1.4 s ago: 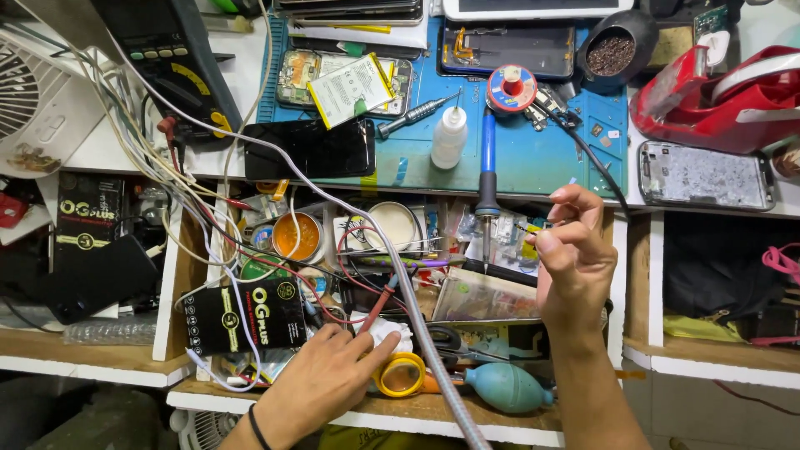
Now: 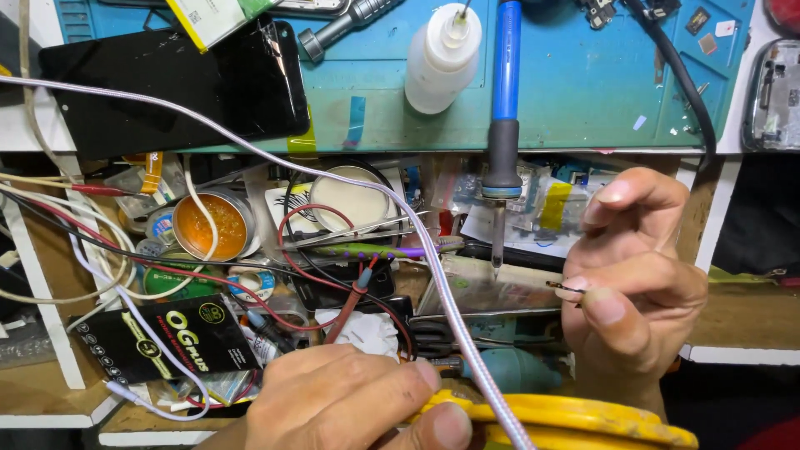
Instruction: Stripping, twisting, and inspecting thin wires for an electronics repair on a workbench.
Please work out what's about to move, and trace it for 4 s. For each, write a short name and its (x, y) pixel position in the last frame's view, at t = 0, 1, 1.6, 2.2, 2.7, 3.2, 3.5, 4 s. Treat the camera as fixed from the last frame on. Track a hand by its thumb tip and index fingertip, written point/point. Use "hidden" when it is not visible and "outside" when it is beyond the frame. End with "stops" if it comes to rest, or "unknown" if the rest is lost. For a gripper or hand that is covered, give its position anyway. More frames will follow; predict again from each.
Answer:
yellow magnifying glass: (581, 423) (564, 431) (532, 436) (530, 437) outside outside outside outside
small thin electronic part: (566, 288) (566, 288) (571, 287) (577, 286) (795, 360) outside outside outside
left hand: (465, 414)/(431, 379) (459, 409)/(428, 387) (453, 417)/(421, 395) (451, 414)/(424, 394) outside unknown
right hand: (591, 291)/(586, 296) (592, 291)/(582, 295) (597, 283)/(579, 296) (605, 281)/(583, 299) (792, 306)/(740, 336) outside outside outside

